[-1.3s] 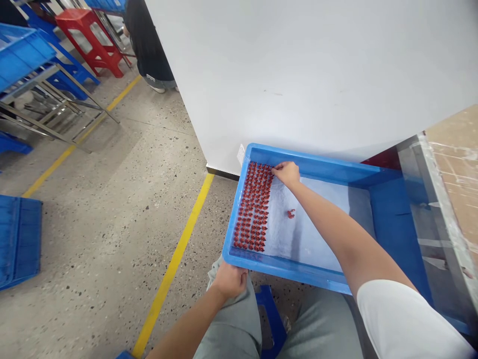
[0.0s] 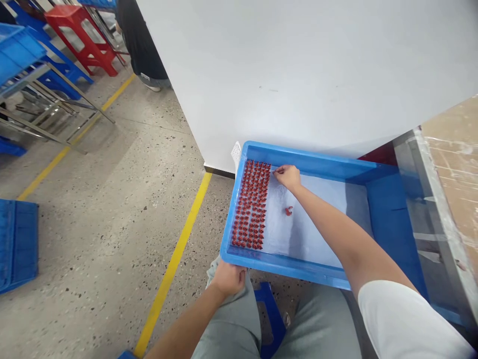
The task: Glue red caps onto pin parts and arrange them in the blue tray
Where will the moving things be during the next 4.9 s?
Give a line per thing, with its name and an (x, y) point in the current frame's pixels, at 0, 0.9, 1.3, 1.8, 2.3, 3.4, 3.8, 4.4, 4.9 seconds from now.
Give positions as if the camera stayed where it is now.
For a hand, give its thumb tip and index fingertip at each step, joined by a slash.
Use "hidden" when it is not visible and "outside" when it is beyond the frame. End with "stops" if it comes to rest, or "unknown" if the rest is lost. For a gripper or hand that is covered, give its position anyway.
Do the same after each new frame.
red-capped pin part: (279, 171) (289, 206) (284, 204) (283, 207) (277, 231) (268, 243) (265, 246) stops
red-capped pin part: (288, 210) (288, 210) (288, 210) (288, 210) (288, 210) (288, 210) (288, 210) (288, 215) (271, 234)
right hand: (276, 174)/(276, 174) (286, 205)/(290, 210) (281, 206)/(284, 203) (281, 210)/(283, 209) (273, 238)/(272, 235) (270, 248)/(265, 247) (270, 249)/(265, 247) (287, 219)/(287, 214) (270, 243)/(267, 237)

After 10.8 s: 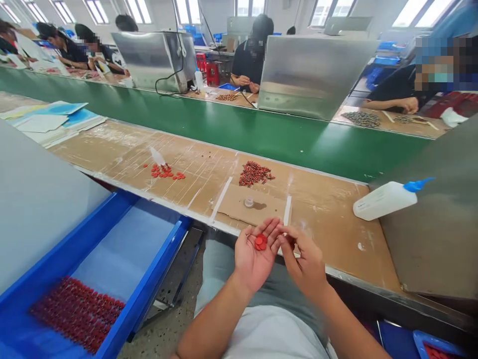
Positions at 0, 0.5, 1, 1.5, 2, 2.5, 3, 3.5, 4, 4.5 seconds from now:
handful of red caps: (260, 242) (236, 227) (243, 224) (250, 225) (251, 228) (251, 234) (241, 220) (233, 210) hidden hidden
round red cap: hidden hidden (252, 212) (257, 216) (259, 216) (261, 221) (243, 218) (235, 197) (247, 175) (230, 189)
red and black pin part: hidden hidden hidden hidden hidden hidden hidden (268, 179) (279, 186) (270, 187)
left hand: (254, 226)/(270, 219) (239, 211)/(253, 204) (247, 208)/(257, 199) (253, 209)/(263, 199) (254, 213)/(264, 204) (258, 216)/(267, 212) (241, 217)/(243, 215) (235, 200)/(233, 194) (245, 175)/(243, 172) (229, 190)/(228, 186)
right hand: (283, 242)/(278, 229) (248, 228)/(243, 221) (257, 214)/(256, 213) (261, 221)/(259, 213) (262, 223)/(260, 212) (266, 225)/(264, 207) (278, 187)/(279, 184) (266, 182)/(266, 183) (277, 190)/(274, 187) (268, 188)/(269, 186)

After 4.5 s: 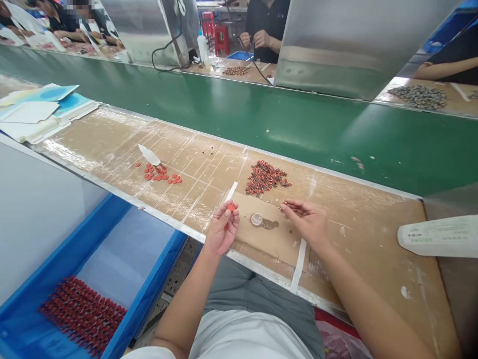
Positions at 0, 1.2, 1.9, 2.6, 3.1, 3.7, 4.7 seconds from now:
round red cap: (232, 207) (231, 212) (231, 212) (240, 230) (237, 233) (236, 235) (243, 238)
red and black pin part: (286, 204) (255, 216) (254, 215) (252, 231) (245, 234) (243, 235) (252, 239)
left hand: (230, 210)/(229, 202) (236, 215)/(235, 207) (234, 215)/(234, 207) (244, 232)/(247, 224) (243, 236)/(246, 227) (243, 237)/(244, 228) (250, 243)/(247, 237)
right hand: (283, 207)/(284, 201) (262, 216)/(259, 212) (260, 217)/(258, 213) (259, 239)/(264, 232) (255, 239)/(259, 234) (253, 243)/(255, 235) (258, 242)/(261, 236)

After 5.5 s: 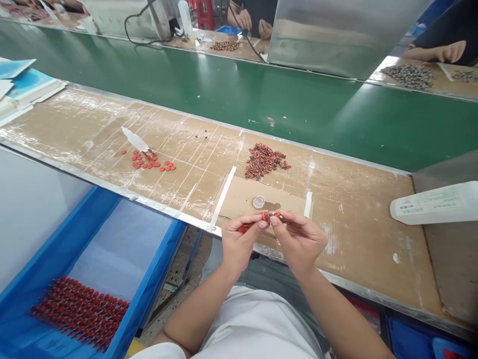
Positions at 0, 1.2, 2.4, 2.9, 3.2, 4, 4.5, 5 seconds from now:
round red cap: (265, 215) (336, 196) (329, 197) stops
red and black pin part: (276, 214) (343, 198) (334, 195) stops
round red cap: hidden (250, 220) (275, 235) (271, 231) (261, 224) (245, 216) stops
red and black pin part: hidden hidden hidden hidden hidden (291, 173) (283, 185) (282, 190)
left hand: (268, 223)/(264, 218) (245, 207)/(258, 206) (271, 231)/(280, 226) (270, 234)/(272, 224) (259, 226)/(260, 218) (244, 217)/(244, 211) stops
right hand: (272, 222)/(279, 213) (334, 198)/(338, 193) (290, 246)/(281, 240) (280, 238)/(273, 232) (277, 226)/(271, 217) (294, 174)/(291, 174) (285, 187)/(279, 188) (281, 192)/(281, 188)

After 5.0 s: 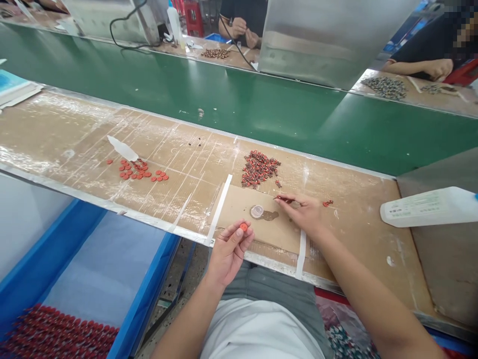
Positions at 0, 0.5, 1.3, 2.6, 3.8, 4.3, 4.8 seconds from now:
round red cap: (243, 226) (245, 224) (243, 223) (266, 238) stops
red and black pin part: (280, 198) (265, 204) (263, 205) (281, 227) (276, 235) (274, 237) (273, 238)
left hand: (242, 229)/(241, 222) (243, 227)/(243, 220) (242, 227)/(241, 219) (263, 241)/(263, 231) (263, 240)/(261, 230) (262, 241)/(259, 231) (263, 243)/(260, 234)
right hand: (279, 201)/(278, 197) (267, 210)/(264, 204) (265, 209)/(263, 203) (285, 227)/(280, 225) (275, 243)/(282, 234) (274, 246)/(280, 236) (272, 245)/(277, 236)

